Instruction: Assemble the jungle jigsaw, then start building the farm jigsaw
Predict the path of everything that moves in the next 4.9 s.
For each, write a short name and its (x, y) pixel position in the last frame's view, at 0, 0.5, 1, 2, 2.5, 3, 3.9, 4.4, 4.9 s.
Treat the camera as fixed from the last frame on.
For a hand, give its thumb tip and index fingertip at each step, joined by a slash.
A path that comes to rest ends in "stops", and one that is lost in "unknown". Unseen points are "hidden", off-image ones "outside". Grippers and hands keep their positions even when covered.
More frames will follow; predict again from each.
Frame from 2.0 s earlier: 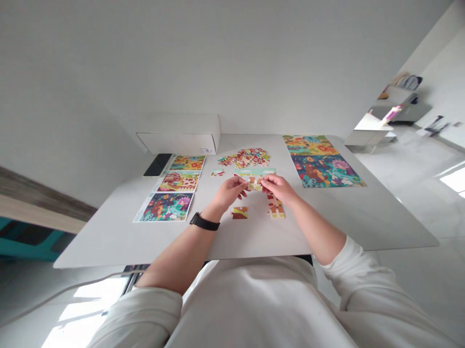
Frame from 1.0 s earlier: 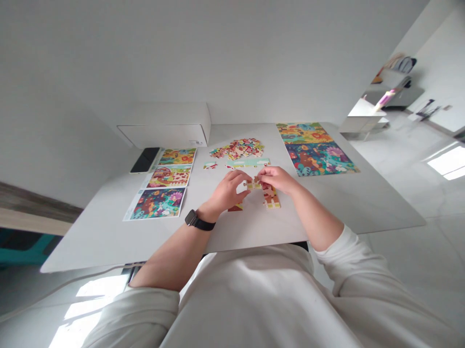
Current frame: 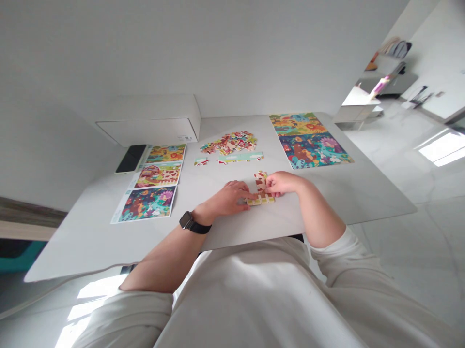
pile of loose puzzle pieces: (232, 143) (232, 143) (232, 143) (232, 143) (232, 143) (232, 143) (224, 143) stops
left hand: (249, 207)/(256, 201) (250, 204)/(255, 201) (252, 202)/(258, 198) (229, 205)/(231, 195) (223, 177)/(218, 177) (208, 132)/(201, 132) (216, 148)/(218, 140) (207, 142)/(212, 135) (211, 144)/(214, 137)
right hand: (263, 196)/(270, 192) (266, 196)/(269, 192) (270, 191)/(270, 189) (268, 191)/(270, 188) (265, 180)/(273, 180) (250, 141)/(252, 149) (230, 147)/(227, 145) (227, 148)/(221, 144) (235, 142)/(231, 139)

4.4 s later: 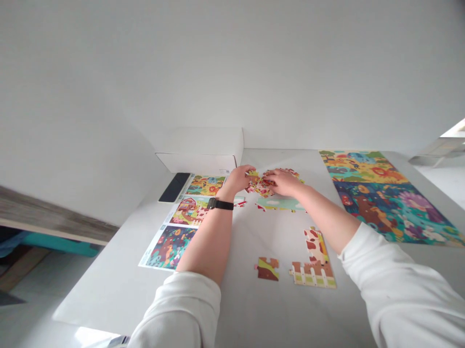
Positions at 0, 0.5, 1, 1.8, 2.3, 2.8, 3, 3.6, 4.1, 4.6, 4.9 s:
yellow-green puzzle piece: hidden hidden hidden hidden (261, 183) (257, 180) (257, 181) (265, 174) (286, 195) (282, 231) (280, 231)
pile of loose puzzle pieces: (263, 183) (267, 181) (270, 181) (286, 176) stops
left hand: (249, 178)/(255, 171) (253, 180)/(256, 173) (256, 193)/(260, 186) (248, 181)/(252, 178) (258, 185)/(257, 180) (247, 183)/(254, 179) (248, 184)/(254, 178) (269, 179)/(270, 171) (290, 190)/(280, 197) (278, 228)/(270, 225) (280, 230)/(272, 227)
right hand: (269, 186)/(262, 180) (279, 180)/(274, 175) (279, 189)/(273, 180) (264, 193)/(261, 183) (264, 184)/(263, 180) (261, 184)/(262, 179) (261, 186)/(262, 179) (266, 176)/(268, 173) (298, 194)/(296, 194) (288, 228)/(290, 227) (287, 228)/(289, 229)

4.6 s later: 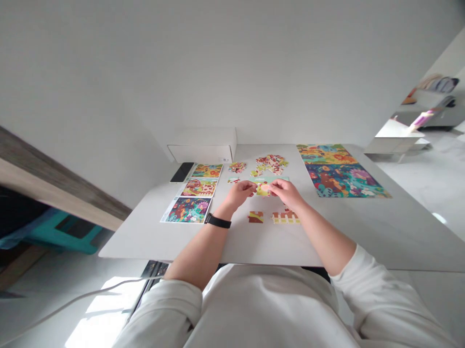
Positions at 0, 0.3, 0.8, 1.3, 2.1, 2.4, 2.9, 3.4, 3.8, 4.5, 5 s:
yellow-green puzzle piece: (263, 189) (262, 190) (261, 189) (231, 197) stops
brown and pink corner puzzle piece: hidden hidden hidden hidden hidden hidden hidden (237, 170) (237, 170) (238, 171) (248, 166)
left hand: (260, 185)/(256, 189) (261, 188)/(257, 190) (257, 187)/(254, 190) (225, 196)/(225, 197) (231, 193)/(226, 191) (232, 176)/(232, 176) (235, 169)/(236, 164) (234, 170)/(236, 166) (231, 164)/(233, 163) stops
right hand: (267, 186)/(270, 189) (266, 188)/(269, 191) (267, 188)/(268, 189) (267, 190)/(267, 191) (270, 189)/(268, 190) (276, 181)/(274, 182) (272, 172)/(271, 173) (246, 171)/(240, 172) (249, 168)/(244, 167) (239, 173)/(238, 169) (250, 167)/(250, 165)

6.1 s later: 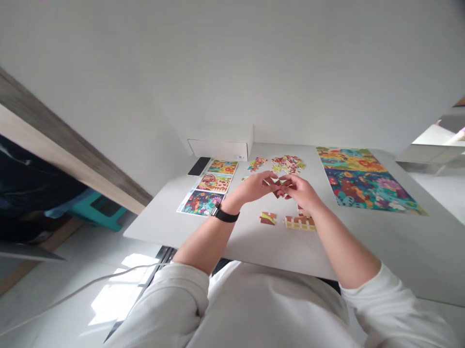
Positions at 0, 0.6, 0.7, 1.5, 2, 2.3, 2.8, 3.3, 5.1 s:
brown and pink corner puzzle piece: (279, 187) (275, 196) (274, 195) (274, 192) (274, 194) (270, 197) (237, 212) (240, 217) (242, 215)
left hand: (278, 188)/(279, 181) (276, 195)/(269, 196) (276, 195)/(269, 197) (271, 192)/(267, 196) (273, 198)/(270, 186) (269, 203)/(271, 195) (238, 216)/(241, 210) (240, 219)/(246, 216) (263, 159)/(260, 155)
right hand: (278, 187)/(278, 181) (279, 196)/(279, 201) (280, 196)/(279, 201) (279, 202)/(279, 185) (280, 201)/(276, 192) (276, 204)/(273, 193) (268, 222)/(264, 217) (268, 223)/(263, 220) (301, 192)/(295, 193)

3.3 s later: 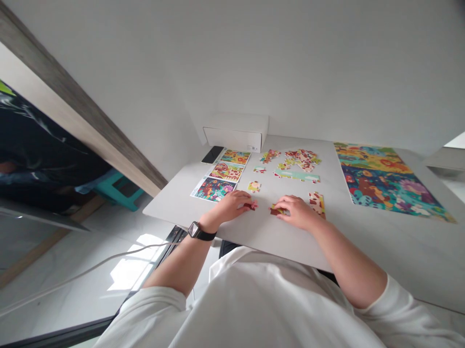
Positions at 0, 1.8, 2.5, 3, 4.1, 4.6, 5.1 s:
pink, brown and green puzzle piece: hidden hidden (288, 139) (307, 160) (282, 179) (279, 182) (280, 184)
left hand: (250, 207)/(256, 205) (276, 152)/(274, 148) (292, 142)/(293, 141) (310, 153)/(305, 157) (282, 173)/(276, 178) (283, 174)/(277, 180) (284, 178)/(277, 182)
right hand: (278, 214)/(273, 211) (314, 187)/(308, 187) (314, 186)/(308, 186) (310, 173)/(312, 163) (290, 186)/(286, 175) (287, 189)/(282, 180) (285, 191)/(280, 183)

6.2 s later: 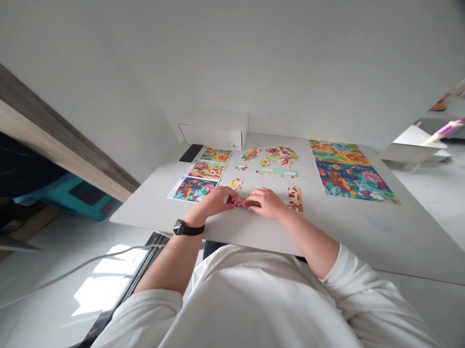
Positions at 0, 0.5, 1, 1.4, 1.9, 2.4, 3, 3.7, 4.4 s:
left hand: (234, 206)/(239, 199) (235, 204)/(240, 200) (241, 206)/(246, 202) (241, 205)/(248, 203) (239, 205)/(251, 204) (239, 206)/(251, 204) (241, 160)/(244, 158) (250, 142)/(251, 142) (248, 161)/(250, 153)
right hand: (248, 208)/(245, 203) (247, 209)/(244, 204) (259, 212)/(253, 202) (260, 210)/(254, 204) (260, 209)/(253, 204) (260, 209)/(253, 204) (265, 192)/(260, 187) (281, 155)/(277, 150) (279, 165)/(275, 162)

